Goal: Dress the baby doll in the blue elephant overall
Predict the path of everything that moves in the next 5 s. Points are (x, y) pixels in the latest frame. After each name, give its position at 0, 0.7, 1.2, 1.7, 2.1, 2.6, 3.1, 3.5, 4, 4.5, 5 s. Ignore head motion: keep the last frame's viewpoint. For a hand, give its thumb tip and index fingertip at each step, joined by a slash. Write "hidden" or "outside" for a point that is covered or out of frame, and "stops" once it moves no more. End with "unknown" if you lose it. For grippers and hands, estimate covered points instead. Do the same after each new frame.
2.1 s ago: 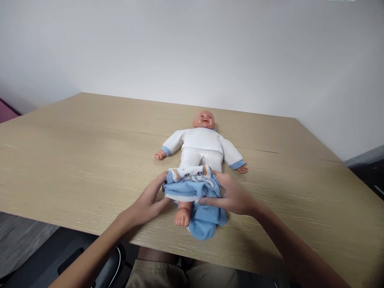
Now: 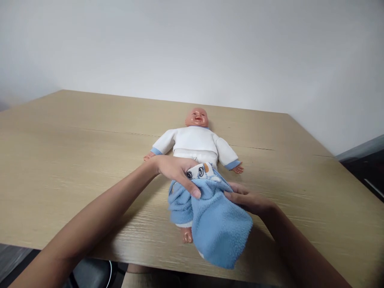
blue elephant overall: (207, 208) (206, 211) (206, 205) (206, 205) (208, 219) (203, 223) (200, 222) (198, 215) (194, 205) (193, 195) (193, 194)
left hand: (193, 202)/(203, 197) (200, 210)/(202, 206) (195, 212)/(204, 207) (205, 208)/(208, 203) (211, 211)/(218, 200) (201, 213)/(206, 192) (202, 212)/(207, 189) (198, 208)/(207, 189) (196, 205)/(193, 199) (189, 177)/(183, 168) (173, 186)/(172, 183)
right hand: (225, 197)/(209, 195) (240, 228)/(212, 206) (241, 230)/(208, 206) (218, 203)/(215, 191) (214, 226)/(216, 208) (221, 226)/(217, 221) (215, 219)/(214, 209) (209, 223)/(218, 201) (217, 209)/(216, 202) (221, 188)/(219, 187) (217, 177)/(214, 175)

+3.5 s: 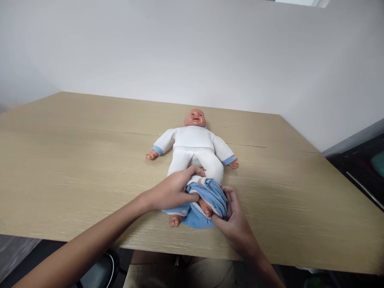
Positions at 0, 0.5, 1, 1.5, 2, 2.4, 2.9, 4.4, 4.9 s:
blue elephant overall: (198, 203) (194, 195) (193, 186) (193, 185) (191, 182) (189, 167) (189, 170) (188, 172) (190, 170)
left hand: (198, 196)/(205, 180) (196, 194)/(193, 189) (189, 169)/(183, 162) (175, 178)/(174, 176) (173, 172)/(175, 168) (179, 138)/(175, 142) (175, 145)/(171, 150) (166, 161)/(169, 155) (169, 151)/(170, 152)
right hand: (208, 210)/(216, 192) (215, 197)/(214, 192) (218, 178)/(217, 178) (215, 170)/(212, 168) (212, 168)/(212, 167) (208, 146)/(209, 147) (211, 146)/(209, 149) (210, 171)/(209, 165) unknown

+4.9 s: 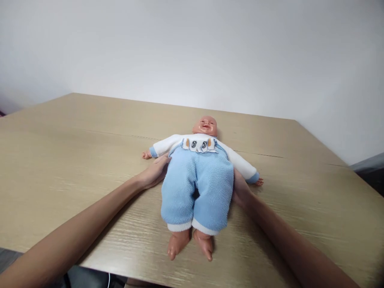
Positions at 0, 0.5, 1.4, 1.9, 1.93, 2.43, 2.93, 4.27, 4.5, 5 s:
baby doll in white top: (199, 161) (196, 163) (197, 167) (198, 163) (198, 164) (198, 168) (199, 169) (201, 166) (200, 167) (199, 168)
blue elephant overall: (197, 181) (193, 183) (195, 190) (197, 185) (197, 185) (196, 190) (196, 192) (196, 188) stops
left hand: (175, 159)/(176, 160) (172, 159)/(175, 156) (173, 163)/(175, 162) (175, 156)/(180, 156) (176, 157)/(180, 156) (171, 156)/(174, 157) (176, 151)/(176, 154) (171, 148)/(172, 149) (171, 152)/(171, 151) (162, 148)/(163, 144)

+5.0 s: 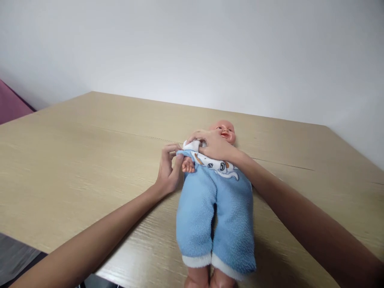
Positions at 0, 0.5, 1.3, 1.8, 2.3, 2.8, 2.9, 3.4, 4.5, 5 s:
right hand: (199, 147)/(187, 145) (204, 160)/(208, 152) (216, 149)/(218, 151) (220, 145)/(221, 145) (247, 165)/(250, 163) (276, 192)/(282, 178) (278, 185)/(283, 173) (252, 164)/(247, 152) unknown

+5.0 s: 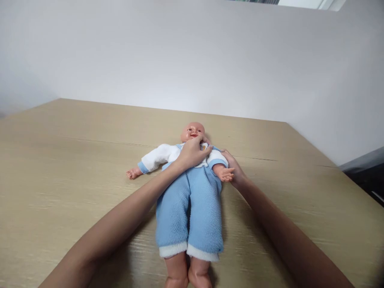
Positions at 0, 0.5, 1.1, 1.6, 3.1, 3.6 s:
left hand: (210, 147)/(210, 145) (206, 149)/(207, 146) (211, 147)/(208, 146) (169, 163)/(170, 160) (224, 168)/(226, 157) (208, 140)/(206, 134)

